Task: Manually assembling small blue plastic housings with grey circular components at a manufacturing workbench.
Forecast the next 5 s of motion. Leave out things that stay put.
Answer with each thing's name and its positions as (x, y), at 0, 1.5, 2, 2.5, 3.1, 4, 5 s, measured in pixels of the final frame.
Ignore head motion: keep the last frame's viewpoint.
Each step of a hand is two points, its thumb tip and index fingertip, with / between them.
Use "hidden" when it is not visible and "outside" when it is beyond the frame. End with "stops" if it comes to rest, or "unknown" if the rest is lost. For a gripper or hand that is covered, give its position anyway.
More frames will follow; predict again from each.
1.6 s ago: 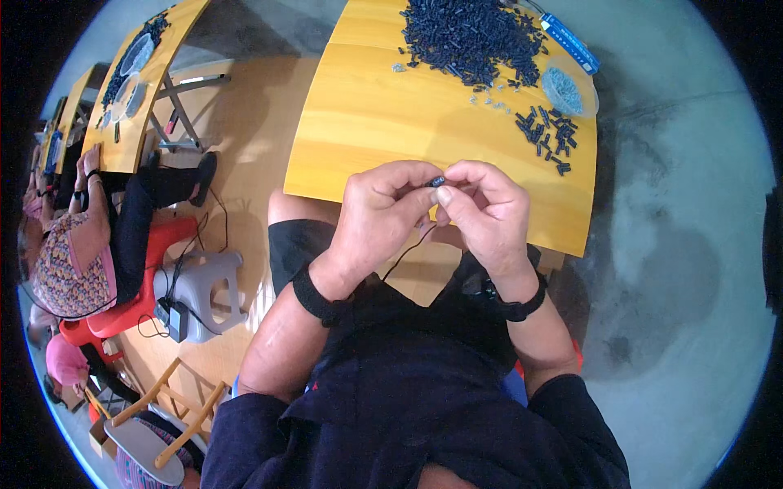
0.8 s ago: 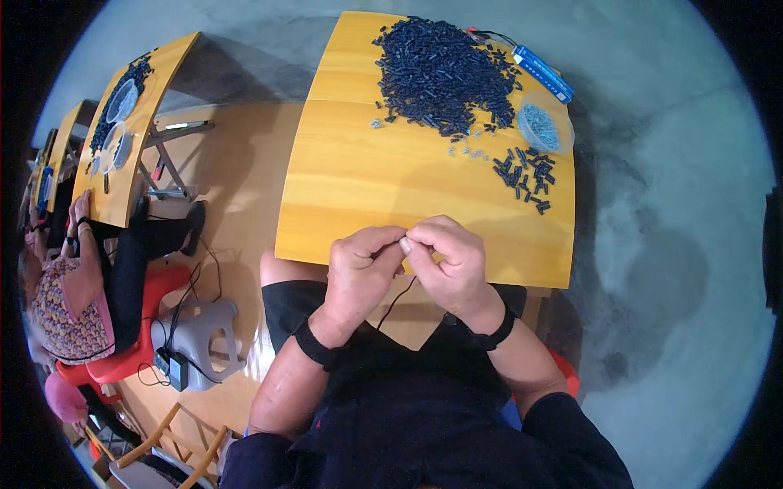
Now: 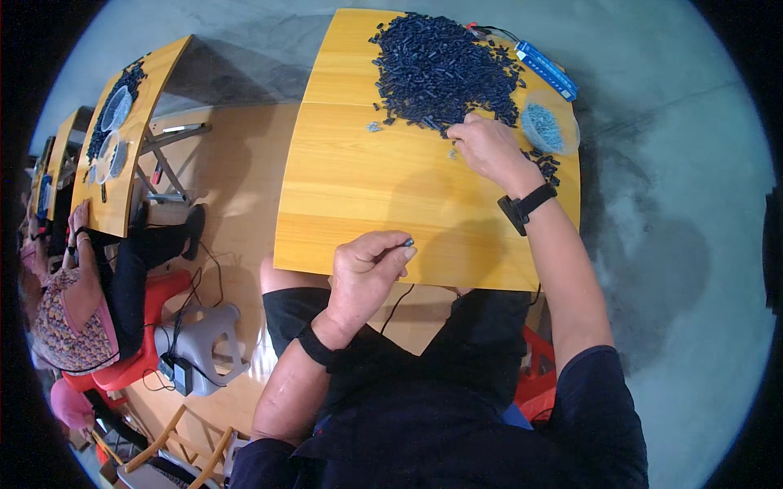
dark blue plastic housing: (407, 243) (410, 270) (414, 272) (418, 268) (415, 260) (411, 269) (409, 278)
dark blue plastic insert: (444, 133) (434, 261) (430, 269) (429, 268) (423, 263) (420, 272) (416, 284)
left hand: (410, 250)/(409, 242) (412, 280)/(415, 269) (416, 281)/(417, 270) (417, 277)/(420, 269) (413, 271)/(413, 260) (410, 278)/(411, 269) (411, 290)/(409, 278)
right hand: (463, 140)/(458, 140) (448, 258)/(439, 257) (443, 264)/(435, 263) (439, 263)/(435, 269) (433, 257)/(431, 265) (435, 265)/(428, 269) (430, 274)/(429, 285)

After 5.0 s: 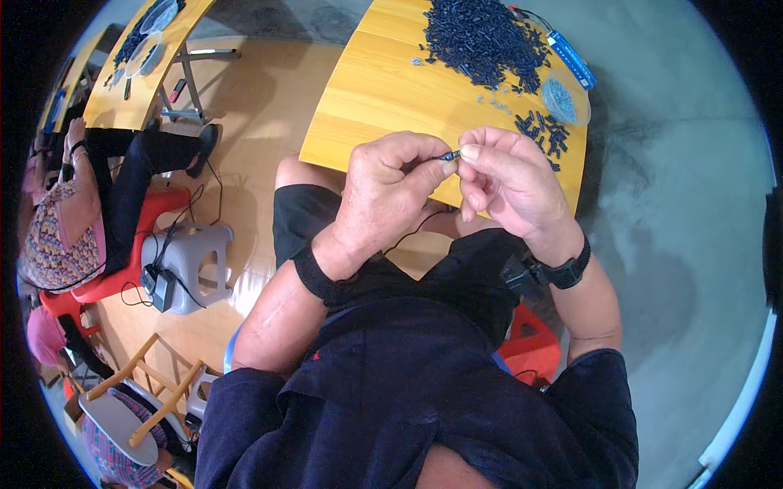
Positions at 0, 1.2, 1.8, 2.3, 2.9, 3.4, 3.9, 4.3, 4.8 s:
dark blue plastic housing: (447, 156) (458, 155) (456, 153) (467, 162) (464, 170) (460, 171) (480, 181) (466, 178) (499, 180)
dark blue plastic insert: (456, 154) (467, 152) (464, 152) (475, 161) (469, 170) (477, 175) (486, 181) (493, 181) (504, 181)
left hand: (447, 166)/(445, 158) (458, 166)/(458, 153) (458, 163)/(461, 149) (469, 176)/(474, 154) (469, 182)/(478, 163) (470, 182)/(475, 167) (479, 190)/(490, 178) (472, 189)/(480, 177) (497, 196)/(510, 169)
right hand: (470, 145)/(467, 158) (480, 142)/(471, 149) (476, 142)/(465, 153) (488, 150)/(463, 172) (476, 160)/(456, 185) (478, 160)/(458, 190) (483, 176)/(470, 205) (466, 171)/(461, 206) (523, 165)/(485, 211)

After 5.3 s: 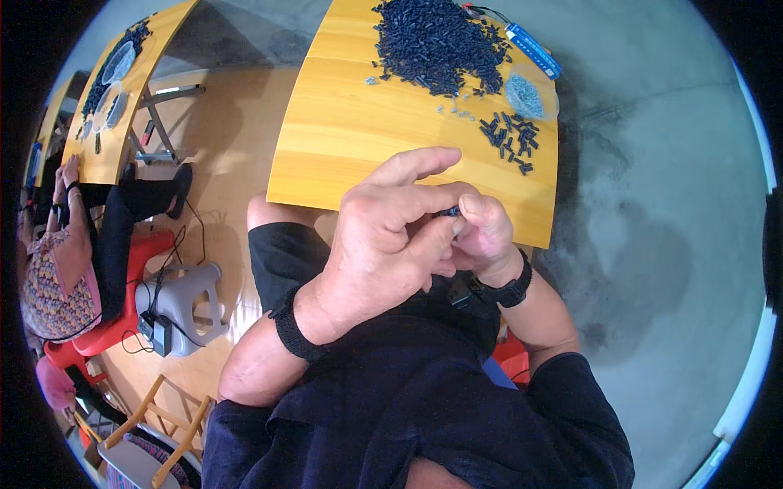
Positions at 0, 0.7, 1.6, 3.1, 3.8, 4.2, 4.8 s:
dark blue plastic housing: (449, 213) (430, 210) (438, 189) (428, 208) (424, 203) (414, 205) (405, 211)
dark blue plastic insert: (456, 210) hidden (450, 184) hidden (432, 201) (424, 198) (417, 206)
left hand: (447, 225)/(466, 201) (428, 221)/(442, 210) (437, 206)/(443, 182) (426, 213)/(435, 203) (430, 214)/(432, 208) (420, 224)/(420, 198) (416, 220)/(415, 201)
right hand: (475, 195)/(433, 242) (445, 195)/(430, 255) (459, 167)/(424, 224) (422, 190)/(415, 235) (445, 175)/(405, 231) (437, 178)/(398, 229) (430, 184)/(379, 222)

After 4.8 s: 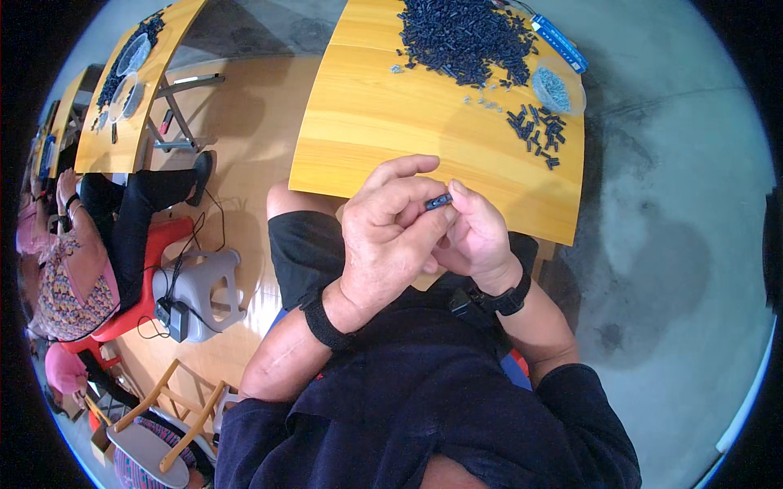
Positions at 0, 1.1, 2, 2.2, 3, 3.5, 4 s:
dark blue plastic housing: (433, 203) (514, 125) hidden hidden (512, 131) stops
dark blue plastic insert: (445, 198) (512, 119) hidden hidden (510, 127) stops
dark blue plastic housing: hidden hidden hidden (451, 75) (422, 131) (420, 143) (419, 170)
left hand: (443, 213)/(443, 193) (389, 166)/(388, 163) (390, 164)/(389, 165) (390, 164)/(389, 164) (418, 143)/(418, 130) (421, 149)/(424, 141) (416, 179)/(417, 175)
right hand: (458, 176)/(406, 213) (512, 134)/(518, 132) (456, 82)/(459, 82) (455, 79)/(459, 81) (432, 136)/(433, 135) (429, 153)/(425, 149) (431, 174)/(434, 172)

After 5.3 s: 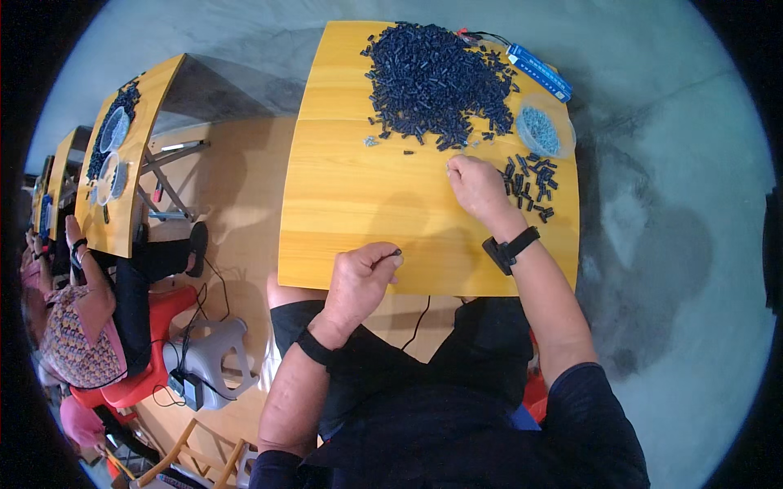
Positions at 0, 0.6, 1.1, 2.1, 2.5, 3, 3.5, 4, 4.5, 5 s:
dark blue plastic housing: (396, 252) (410, 253) (406, 274) (414, 298) (415, 298) (416, 295) (415, 289) (405, 287) (388, 289) (377, 265)
small grey circular component: hidden (449, 205) (448, 224) (423, 293) (417, 297) (419, 295) hidden hidden hidden (380, 263)
left hand: (397, 260)/(397, 255) (415, 262)/(413, 255) (411, 284)/(408, 274) (418, 312)/(418, 295) (410, 308)/(420, 302) (417, 305)/(426, 303) (411, 296)/(415, 290) (408, 293)/(415, 288) (393, 291)/(398, 280) (379, 275)/(378, 262)
right hand: (452, 172)/(455, 171) (456, 207)/(454, 205) (459, 224)/(449, 221) (433, 291)/(422, 289) (427, 295)/(419, 292) (428, 291)/(421, 291) (427, 299)/(419, 287) (421, 302)/(412, 284) (406, 305)/(397, 285) (416, 161)/(419, 155)

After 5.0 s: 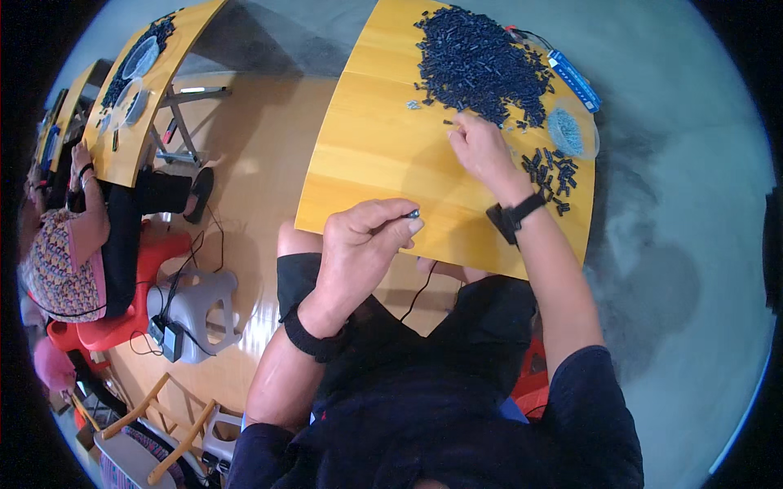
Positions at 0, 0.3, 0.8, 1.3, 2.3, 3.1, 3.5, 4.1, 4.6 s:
dark blue plastic housing: (412, 214) (412, 207) (416, 207) (441, 211) (439, 244) (439, 247) (436, 245) stops
small grey circular component: (416, 213) (416, 206) (420, 205) (445, 209) (442, 243) hidden hidden hidden hidden
dark blue plastic insert: (448, 122) (448, 131) (448, 146) (455, 215) (456, 241) (452, 243) (448, 244) (443, 242) (444, 239)
left hand: (414, 224)/(413, 212) (416, 217)/(415, 205) (422, 218)/(422, 204) (447, 222)/(447, 209) (440, 255)/(440, 240) (441, 258)/(445, 243) (439, 257)/(442, 241) (437, 254)/(437, 239) (433, 253)/(432, 237)
right hand: (454, 131)/(456, 127) (447, 120)/(455, 121) (452, 141)/(450, 151) (471, 217)/(455, 217) (478, 237)/(458, 233) (471, 241)/(455, 239) (465, 240)/(451, 239) (459, 238)/(444, 239) (460, 233)/(442, 233)

